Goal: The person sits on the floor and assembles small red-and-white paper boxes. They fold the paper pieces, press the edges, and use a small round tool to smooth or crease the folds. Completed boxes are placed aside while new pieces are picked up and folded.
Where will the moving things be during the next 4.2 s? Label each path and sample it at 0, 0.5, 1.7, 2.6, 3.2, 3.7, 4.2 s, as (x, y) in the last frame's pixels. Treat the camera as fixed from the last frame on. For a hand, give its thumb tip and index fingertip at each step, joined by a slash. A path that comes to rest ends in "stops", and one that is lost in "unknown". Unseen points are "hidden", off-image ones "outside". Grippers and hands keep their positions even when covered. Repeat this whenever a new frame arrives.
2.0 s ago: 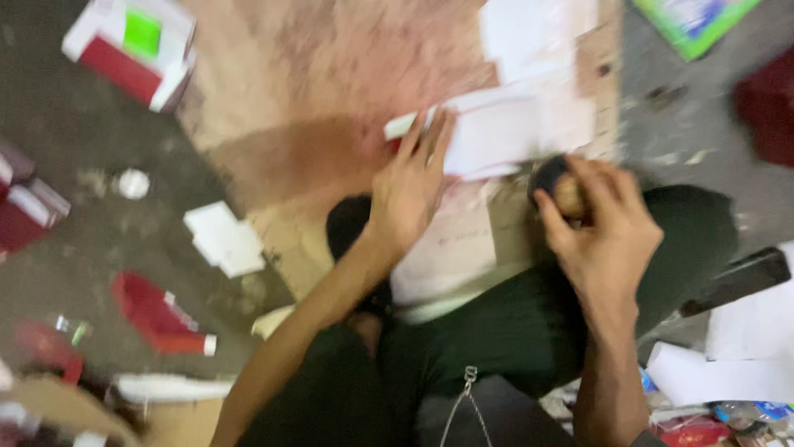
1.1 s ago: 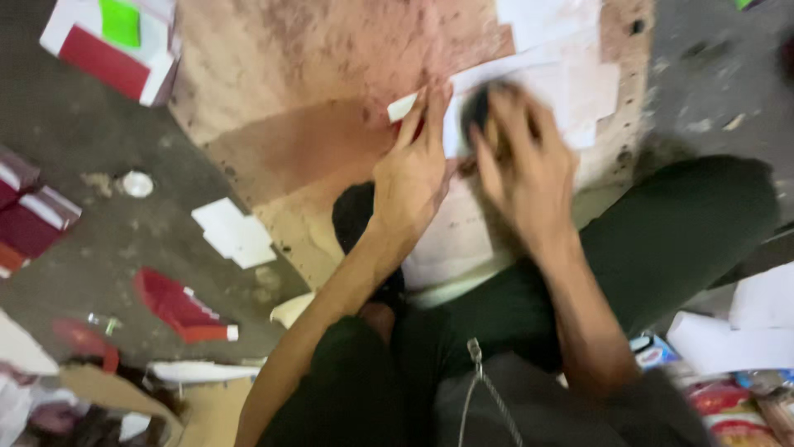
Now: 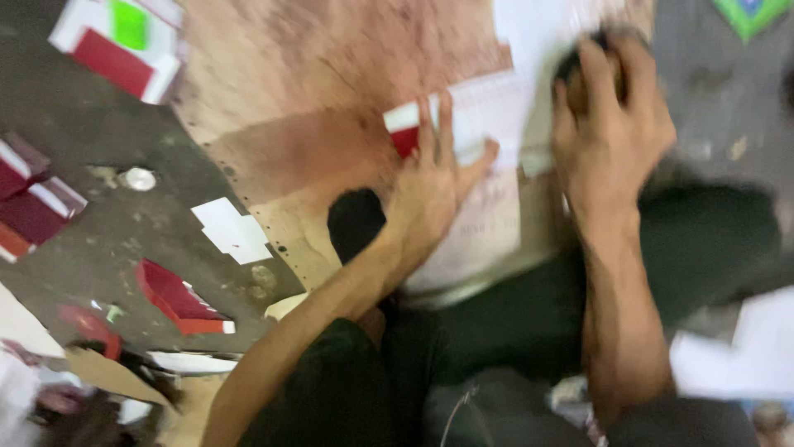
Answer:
round black tool with wooden knob: (593, 77) (533, 139) hidden hidden hidden hidden hidden
stack of red-and-white paper box blanks: hidden hidden hidden (480, 154) (546, 110) (536, 120) (535, 127)
stack of red-and-white paper box blanks: (466, 122) (466, 122) (486, 124) (268, 57) stops
left hand: (435, 170)/(478, 145) (442, 152)/(483, 121) (464, 173)/(453, 138) (290, 77)/outside (492, 115)/(523, 52) (494, 130)/(511, 72) (494, 140)/(530, 85)
right hand: (554, 122)/(567, 92) (522, 116)/(546, 86) (694, 72)/(691, 75) (488, 196)/(524, 118) (518, 175)/(610, 104) (487, 228)/(556, 177) (489, 223)/(527, 189)

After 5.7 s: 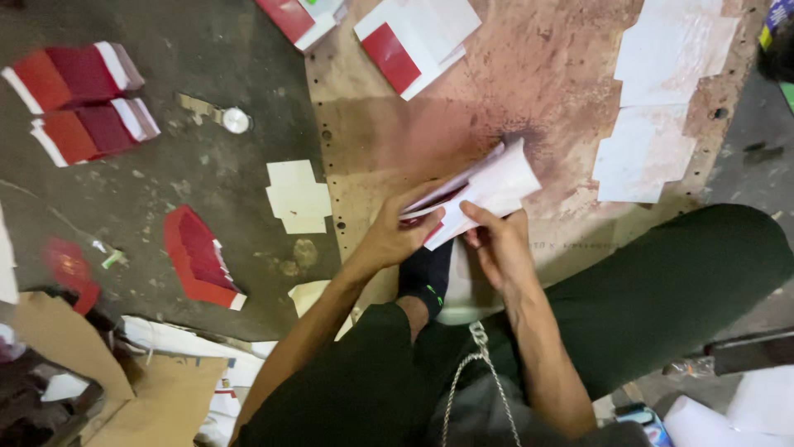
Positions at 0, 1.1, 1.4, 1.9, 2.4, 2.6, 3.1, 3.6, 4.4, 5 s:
stack of red-and-white paper box blanks: (474, 194) (479, 163) (475, 184) (469, 180) (450, 153) (456, 147) (466, 165) (475, 168) (467, 164) (471, 172)
left hand: (443, 212)/(450, 180) (454, 176)/(451, 157) (442, 158)/(441, 152) (443, 173)/(430, 141) (447, 178)/(440, 166) (452, 163)/(448, 143) (442, 199)/(434, 202) (452, 185)/(445, 156) (445, 165)/(435, 140) (453, 194)/(441, 168)
right hand: (461, 212)/(466, 202) (507, 202)/(508, 187) (514, 194)/(508, 187) (510, 196)/(512, 178) (503, 199)/(503, 186) (521, 192)/(517, 171) (507, 210)/(507, 196) (511, 207)/(515, 182) (513, 188)/(510, 178) (503, 203)/(499, 189)

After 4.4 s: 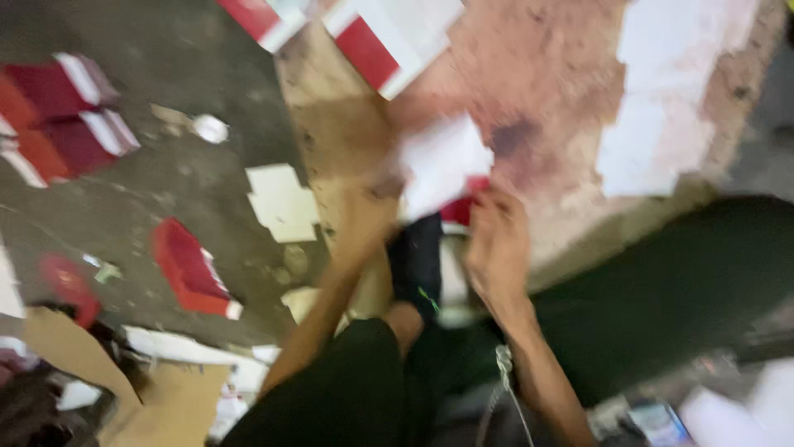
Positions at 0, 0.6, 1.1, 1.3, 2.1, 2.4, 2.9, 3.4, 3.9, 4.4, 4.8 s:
stack of red-and-white paper box blanks: (444, 168) (449, 175) (448, 175) (447, 169) (452, 170) (439, 146) (423, 151) (417, 139) (418, 131) (420, 143) (446, 162)
left hand: (421, 170)/(411, 141) (431, 200)/(418, 170) (431, 169)/(422, 145) (429, 186)/(417, 156) (427, 165)/(413, 145) (428, 171)/(422, 148) (417, 181)/(410, 154) (414, 183)/(408, 162) (417, 209)/(410, 181) (415, 175)/(406, 156) (429, 159)/(411, 134)
right hand: (493, 195)/(490, 183) (483, 209)/(479, 193) (487, 188)/(486, 177) (485, 207)/(484, 182) (487, 175)/(492, 151) (486, 198)/(485, 176) (476, 213)/(477, 191) (470, 215)/(472, 195) (470, 210)/(476, 196) (465, 221)/(472, 199) (466, 175)/(487, 144)

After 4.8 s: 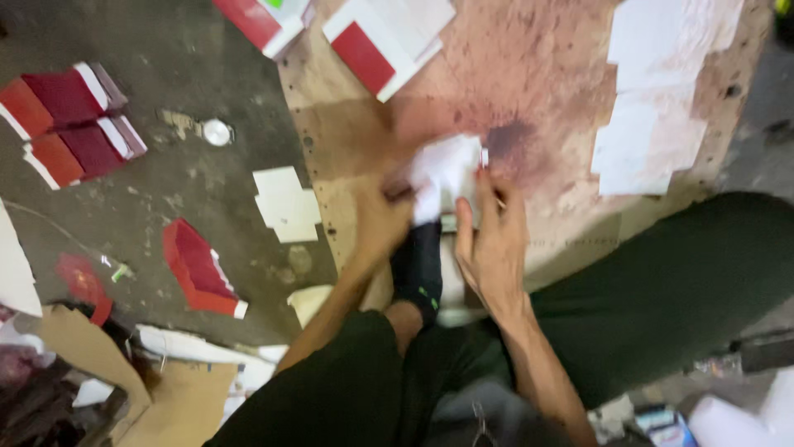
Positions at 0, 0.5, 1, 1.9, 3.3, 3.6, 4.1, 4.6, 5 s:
stack of red-and-white paper box blanks: (442, 176) (438, 174) (430, 174) (425, 177) (428, 168) (426, 168) (435, 183) (440, 203) (442, 163)
left hand: (426, 173)/(409, 150) (426, 170)/(408, 143) (396, 158)/(378, 132) (411, 201)/(403, 184) (409, 166)/(395, 147) (406, 184)/(399, 171) (415, 189)/(399, 172) (420, 187)/(403, 162) (414, 167)/(394, 163)
right hand: (460, 188)/(479, 159) (458, 196)/(475, 166) (492, 281)/(489, 231) (462, 235)/(463, 214) (450, 200)/(459, 173) (446, 224)/(459, 197) (452, 215)/(460, 187) (453, 213)/(461, 187) (446, 221)/(460, 194)

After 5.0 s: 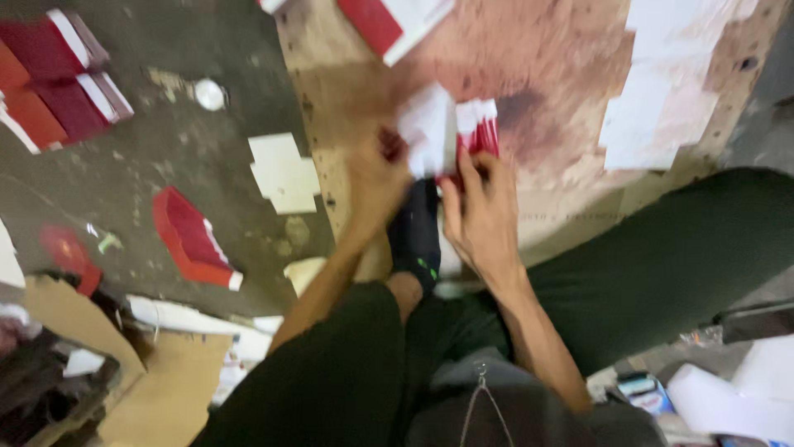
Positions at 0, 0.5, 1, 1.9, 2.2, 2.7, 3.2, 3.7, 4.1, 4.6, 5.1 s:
stack of red-and-white paper box blanks: (444, 137) (414, 170) (426, 143) (450, 150) (441, 155) (442, 160) (428, 158) (428, 161) (400, 154) (422, 148) (422, 148)
stack of red-and-white paper box blanks: (395, 24) (395, 24) (395, 24) (395, 24) (395, 24) (395, 24) (395, 24) (395, 24) (395, 24) outside (364, 121)
left hand: (415, 141)/(394, 136) (413, 164)/(402, 158) (409, 158)/(396, 154) (422, 165)/(409, 155) (427, 159)/(409, 144) (445, 172)/(427, 141) (438, 153)/(437, 120) (446, 169)/(442, 118) (453, 174)/(447, 123) (391, 153)/(373, 99) (394, 135)/(394, 121)
right hand: (447, 195)/(462, 168) (452, 208)/(456, 189) (447, 201)/(455, 180) (452, 189)/(467, 162) (465, 197)/(464, 174) (479, 171)/(491, 152) (468, 168)/(464, 127) (507, 72)/(519, 47) (474, 143)/(499, 111) (395, 5)/outside (430, 138)/(441, 102)

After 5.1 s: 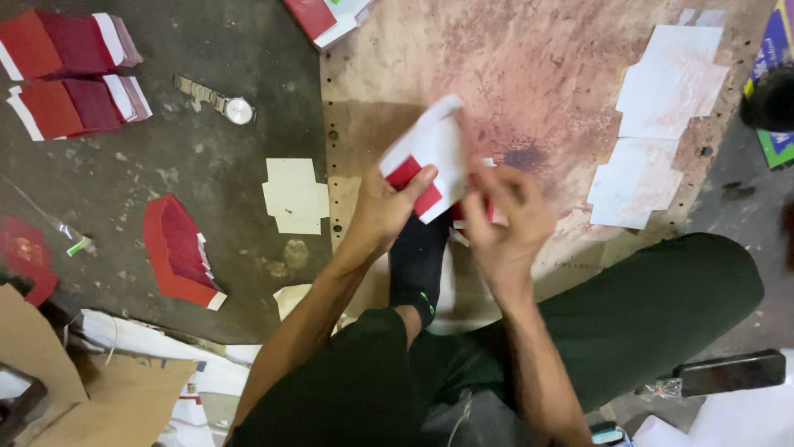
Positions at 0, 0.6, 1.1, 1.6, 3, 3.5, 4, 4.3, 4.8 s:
stack of red-and-white paper box blanks: (424, 161) (444, 196) (446, 202) (433, 167) (449, 220) (445, 221) (450, 211) (440, 186) (436, 185)
left hand: (436, 177)/(435, 165) (442, 210)/(439, 186) (420, 212)/(426, 197) (404, 205)/(411, 182) (438, 216)/(438, 188) (424, 219)/(422, 199) (436, 199)/(431, 180) (428, 216)/(417, 185) (427, 195)/(419, 185)
right hand: (479, 186)/(496, 158) (485, 212)/(498, 210) (470, 235)/(502, 203) (468, 247)/(484, 225) (495, 225)/(491, 210) (496, 218)/(499, 196) (495, 207)/(505, 178) (485, 217)/(489, 198) (478, 237)/(484, 220)

